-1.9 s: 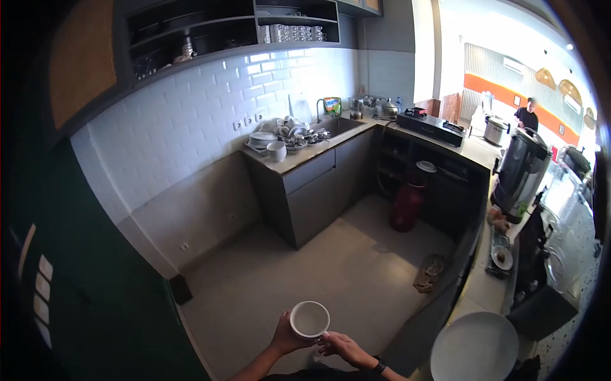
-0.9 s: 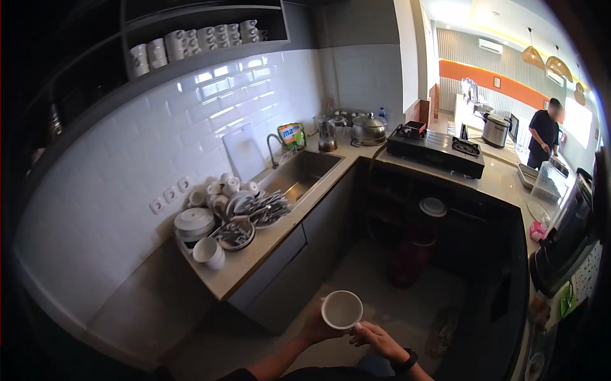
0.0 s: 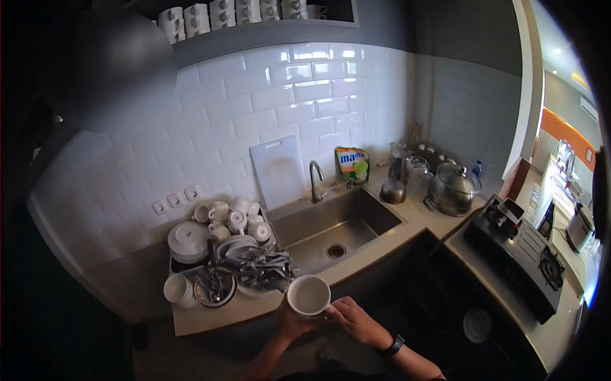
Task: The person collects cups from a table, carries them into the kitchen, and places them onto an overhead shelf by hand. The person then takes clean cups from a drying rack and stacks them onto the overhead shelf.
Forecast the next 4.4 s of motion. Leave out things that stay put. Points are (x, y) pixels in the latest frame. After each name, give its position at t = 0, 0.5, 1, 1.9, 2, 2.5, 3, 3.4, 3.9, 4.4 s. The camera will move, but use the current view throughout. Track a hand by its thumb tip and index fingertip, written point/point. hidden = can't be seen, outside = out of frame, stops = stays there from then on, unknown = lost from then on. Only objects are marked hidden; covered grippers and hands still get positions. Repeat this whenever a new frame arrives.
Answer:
white ceramic cup: (309, 295) (312, 191) (333, 67) (323, 8) (321, 9) (317, 13) stops
white ceramic cup: hidden (311, 211) (314, 94) (262, 4) (262, 4) (266, 10) (291, 22) (325, 66) (350, 68) outside
left hand: (326, 319)/(308, 290) (321, 219)/(302, 199) (329, 102)/(308, 84) outside/(247, 4) outside/(246, 4) outside/(262, 2) (299, 12)/(286, 6) (337, 77)/(319, 55) (334, 76)/(319, 56) (286, 36)/(267, 15)
right hand: (330, 312)/(325, 310) (322, 205)/(335, 203) (350, 68)/(348, 75) outside/(338, 3) (328, 1)/(337, 5) (317, 12)/(329, 13) outside/(332, 3) (359, 61)/(347, 70) (361, 64)/(365, 71) outside

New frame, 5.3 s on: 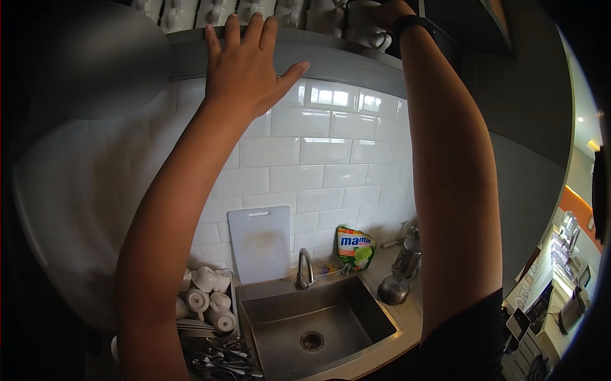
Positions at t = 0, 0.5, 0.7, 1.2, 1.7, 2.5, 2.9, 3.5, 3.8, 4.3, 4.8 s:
white ceramic mug: (163, 270) (163, 270) (163, 270) (163, 270) (163, 270) (163, 270) (163, 270) (159, 267) (147, 265) (132, 322) (162, 346)
left hand: (297, 62)/(267, 17) (297, 64)/(268, 16) (294, 65)/(268, 16) (296, 79)/(271, 44) (242, 360)/(238, 354) (158, 379)/(160, 376) (135, 374)/(138, 372) (132, 369)/(136, 367) (131, 355)/(137, 355) (132, 335)/(132, 314) (173, 368)/(162, 328)
right hand: (363, 10)/(383, 16) (358, 16)/(371, 25) (370, 6)/(370, 20) outside/(398, 12) (273, 314)/(281, 316) (172, 272)/(177, 271) (164, 264)/(170, 260) (165, 259)/(168, 260) (154, 259)/(159, 261) (135, 309)/(136, 308) (166, 336)/(159, 326)

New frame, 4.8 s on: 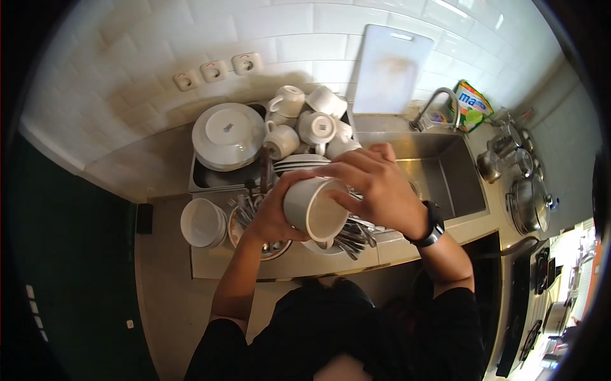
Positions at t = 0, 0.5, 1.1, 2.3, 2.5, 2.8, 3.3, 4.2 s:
white ceramic mug: (316, 209) (411, 199) (458, 179) hidden hidden hidden hidden hidden
left hand: (316, 241)/(311, 175) (410, 223)/(411, 180) (457, 199)/(440, 155) unknown
right hand: (337, 188)/(328, 173) (417, 229)/(404, 230) (473, 202)/(465, 210) unknown

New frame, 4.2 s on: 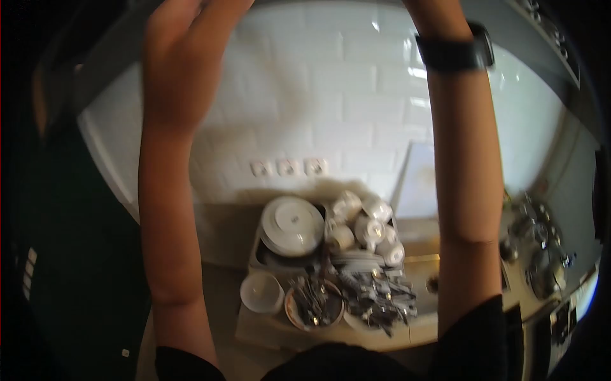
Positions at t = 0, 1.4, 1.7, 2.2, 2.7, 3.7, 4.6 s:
white ceramic mug: (377, 210) (375, 207) (378, 205) (393, 185) (321, 226) hidden outside

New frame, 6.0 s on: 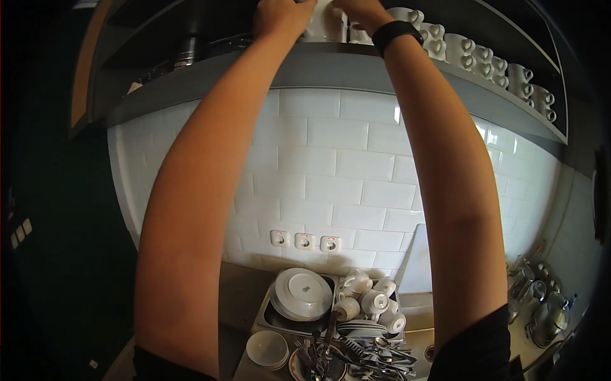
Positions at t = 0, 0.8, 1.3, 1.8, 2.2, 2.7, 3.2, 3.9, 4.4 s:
white ceramic mug: (374, 302) (374, 302) (374, 302) (374, 302) (374, 302) (374, 302) (373, 299) (376, 285) (388, 218)
left hand: (311, 1)/(293, 7) outside (301, 5)/outside outside (326, 293)/(338, 293) (302, 342)/(302, 342) (300, 351)/(296, 354) (352, 319)/(349, 299) (361, 245)/(347, 225)
right hand: outside/(340, 6) (314, 15)/(339, 15) (311, 17)/(347, 9) (387, 2)/(391, 5) (405, 254)/(409, 242) (388, 292)/(396, 286) (369, 303)/(384, 290) (400, 294)/(380, 274) (416, 234)/(405, 204)

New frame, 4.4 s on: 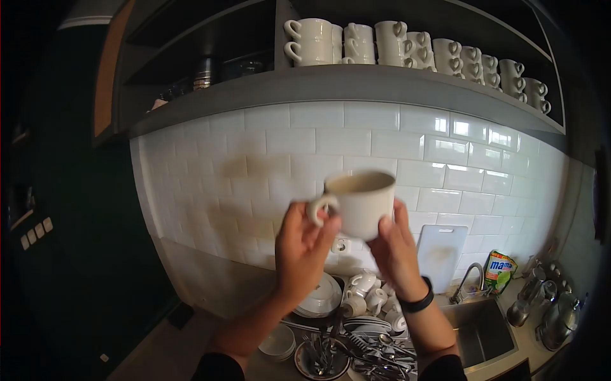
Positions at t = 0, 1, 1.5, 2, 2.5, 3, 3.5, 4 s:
white ceramic mug: (361, 204) (333, 3) (319, 7) (315, 10) stops
left hand: (335, 223)/(325, 208) outside outside (308, 8)/(293, 6) (303, 4)/outside (299, 2)/outside (298, 2)/outside (298, 12)/(290, 9)
right hand: (384, 216)/(380, 194) outside/(342, 12) (321, 2)/(335, 20) (313, 10)/(330, 23) (310, 14)/(323, 22) (314, 14)/(330, 18) stops

